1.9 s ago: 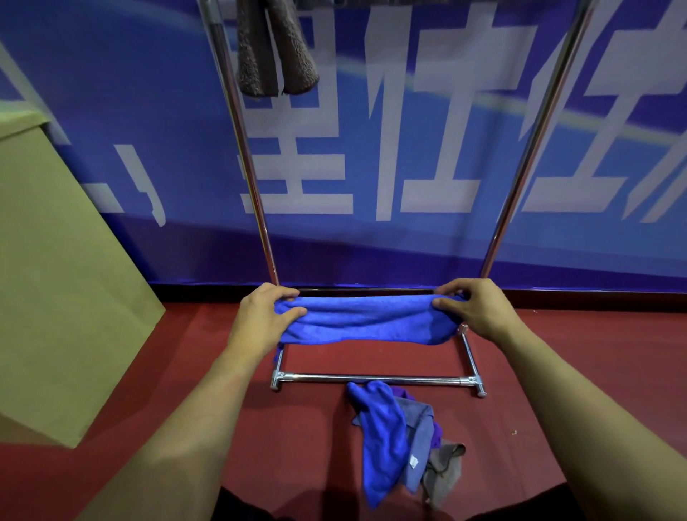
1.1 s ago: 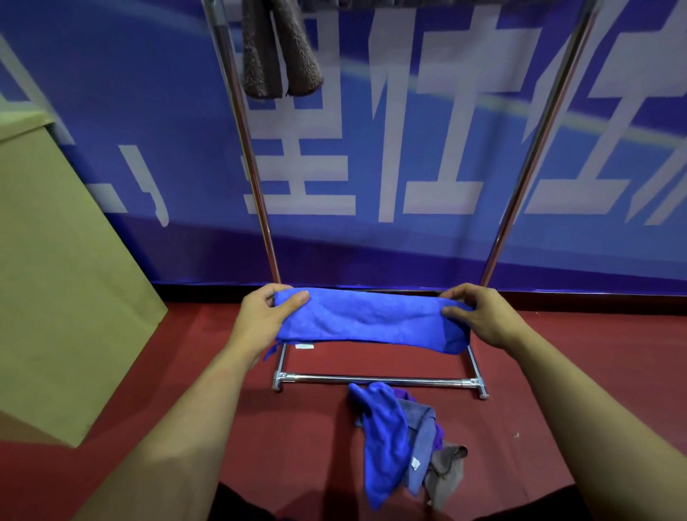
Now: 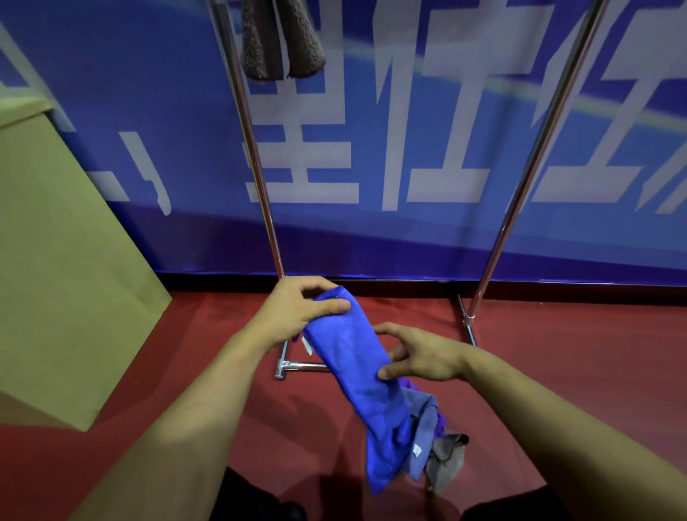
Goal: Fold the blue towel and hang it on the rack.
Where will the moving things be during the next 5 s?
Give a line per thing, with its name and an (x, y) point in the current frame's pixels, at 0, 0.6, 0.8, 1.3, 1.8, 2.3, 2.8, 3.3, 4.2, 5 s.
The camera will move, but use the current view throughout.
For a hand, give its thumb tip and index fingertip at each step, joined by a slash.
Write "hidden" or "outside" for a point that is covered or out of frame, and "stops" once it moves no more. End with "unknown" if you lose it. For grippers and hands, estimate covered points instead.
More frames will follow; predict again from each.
bright blue towel: (357, 360) (344, 339) (359, 324) (383, 309) (369, 301) (386, 300) (377, 288) (382, 265) outside outside
left hand: (347, 305)/(344, 296) (326, 345)/(336, 336) (311, 367)/(340, 348) (370, 268)/(371, 283) (354, 264)/(362, 267) (367, 276)/(374, 276) (378, 296)/(380, 284) (359, 264)/(360, 244) outside (311, 19)/(315, 12)
right hand: (380, 376)/(365, 333) (363, 306)/(355, 280) (371, 296)/(369, 261) (385, 280)/(393, 256) (378, 287)/(370, 281) (384, 284)/(384, 279) (377, 291)/(374, 282) (397, 258)/(394, 251) outside (347, 10)/(346, 28)

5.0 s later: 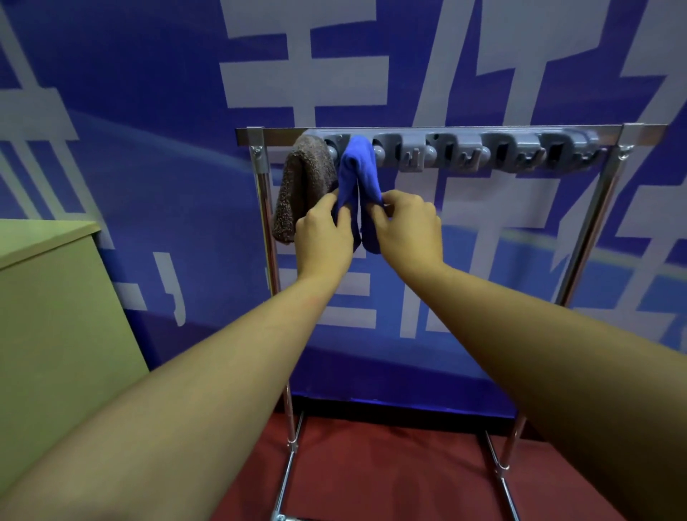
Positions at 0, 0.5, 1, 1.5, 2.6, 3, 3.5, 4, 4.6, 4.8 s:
bright blue towel: (357, 185) (362, 189) (361, 179) (360, 187) hidden hidden hidden hidden (360, 211) (360, 211)
bright blue towel: outside outside outside outside outside outside outside (379, 495) (387, 517) (391, 516)
left hand: (343, 203)/(347, 195) (359, 225)/(360, 215) (350, 192)/(356, 183) (344, 191)/(350, 180) outside outside outside (357, 459)/(371, 474) (352, 467)/(360, 473) (358, 460)/(367, 470)
right hand: (377, 200)/(375, 210) (378, 204)/(387, 192) (377, 179)/(366, 179) (378, 187)/(371, 183) outside outside outside (386, 472)/(376, 427) (420, 472)/(424, 454) (429, 464)/(426, 465)

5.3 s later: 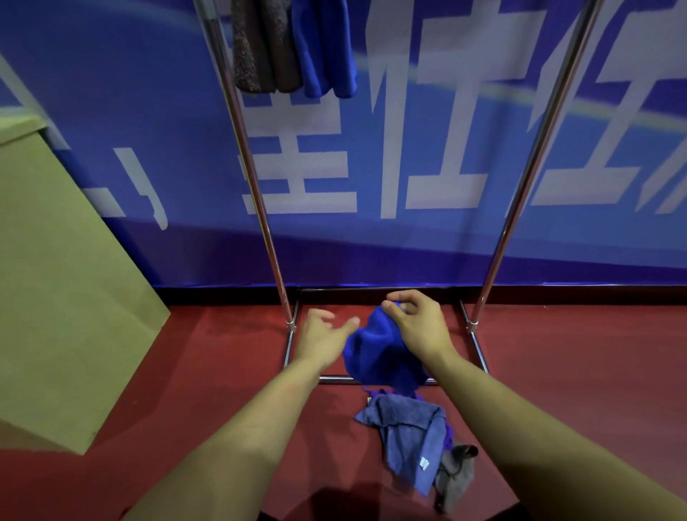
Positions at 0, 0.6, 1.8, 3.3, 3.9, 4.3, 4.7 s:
bright blue towel: (381, 349) (365, 365) (363, 351) (379, 324) (376, 308) (378, 307) (379, 298)
left hand: (356, 318)/(339, 324) (368, 310)/(381, 323) (283, 284)/(289, 309) (278, 286)/(290, 276) (281, 284)/(286, 275) (274, 275)/(275, 269) (297, 283)/(287, 270)
right hand: (385, 303)/(386, 302) (363, 326)/(371, 309) (435, 324)/(425, 323) (476, 304)/(469, 287) (463, 294)/(459, 261) (466, 277)/(462, 257) (465, 271)/(471, 257)

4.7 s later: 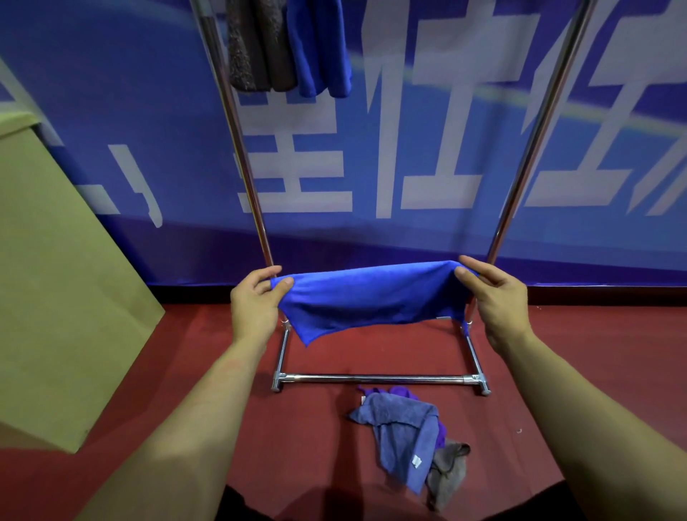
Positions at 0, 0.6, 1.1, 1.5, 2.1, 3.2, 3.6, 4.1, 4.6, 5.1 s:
bright blue towel: (371, 297) (373, 299) (377, 304) (376, 316) (373, 315) (376, 313) (365, 318) (316, 372) (352, 354) (342, 329)
left hand: (290, 282)/(281, 269) (279, 266)/(278, 262) (306, 297)/(287, 256) (295, 288)/(281, 266) (306, 310)/(299, 289) (285, 291)/(289, 293) (308, 276)/(307, 271) (337, 323)/(336, 322) (345, 297)/(348, 297) (310, 274)/(314, 281)
right hand: (457, 271)/(463, 256) (455, 275)/(463, 256) (444, 292)/(460, 252) (447, 285)/(463, 264) (437, 307)/(443, 287) (448, 293)/(454, 299) (441, 319)/(445, 312) (403, 335)/(404, 319) (374, 381)/(371, 373) (365, 348)/(373, 349)

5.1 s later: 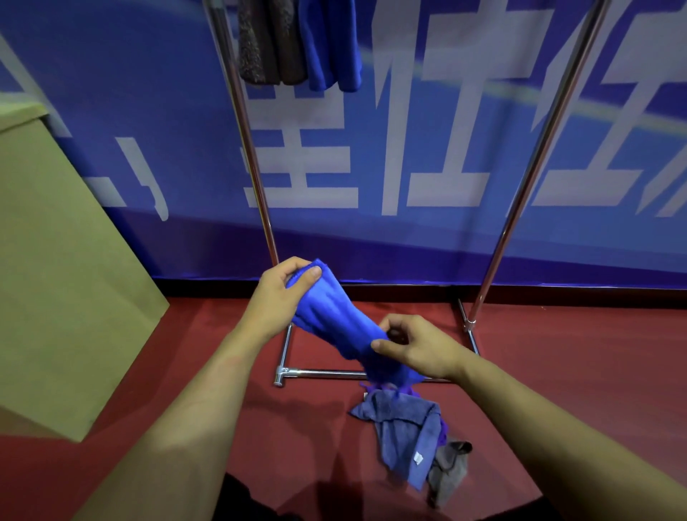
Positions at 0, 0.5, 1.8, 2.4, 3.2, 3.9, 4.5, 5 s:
bright blue towel: (348, 324) (361, 361) (384, 320) (373, 309) (373, 306) (384, 299) (403, 173) outside
left hand: (317, 269)/(320, 276) (310, 275)/(311, 286) (352, 262)/(393, 283) (374, 276)/(374, 282) (360, 278)/(371, 289) (373, 282)/(381, 293) (378, 164)/(388, 178) outside
right hand: (371, 344)/(379, 345) (365, 338)/(354, 300) (391, 281)/(395, 258) (417, 255)/(389, 265) (389, 279)/(371, 277) (395, 287)/(389, 278) (437, 172)/(431, 160) outside

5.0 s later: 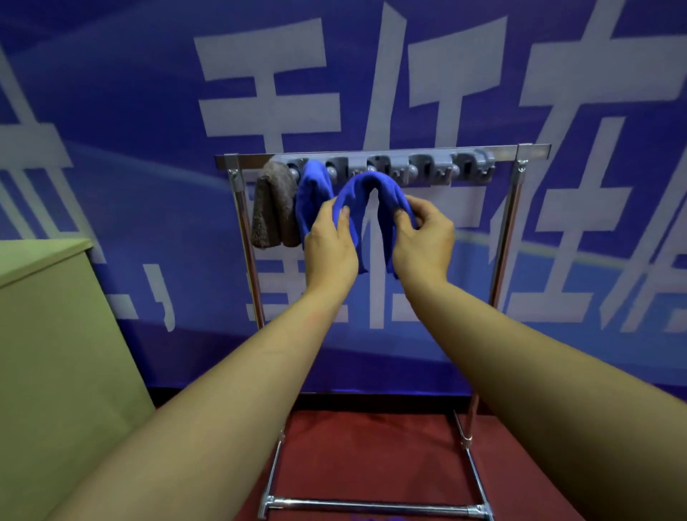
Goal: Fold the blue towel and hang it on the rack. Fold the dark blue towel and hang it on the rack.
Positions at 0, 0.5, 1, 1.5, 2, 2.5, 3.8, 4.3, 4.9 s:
bright blue towel: (374, 204) (357, 166) (361, 208) (357, 208) (359, 212) (359, 212) hidden hidden hidden
left hand: (342, 205)/(346, 201) (326, 166)/(323, 152) (344, 217)/(341, 202) (345, 219)/(339, 206) (346, 240)/(335, 218) (362, 390)/(353, 360) outside outside outside
right hand: (405, 210)/(397, 197) (389, 174)/(381, 165) (378, 214)/(373, 209) (368, 218)/(372, 211) (378, 231)/(387, 216) (375, 391)/(382, 358) outside outside (384, 493)/(387, 508)

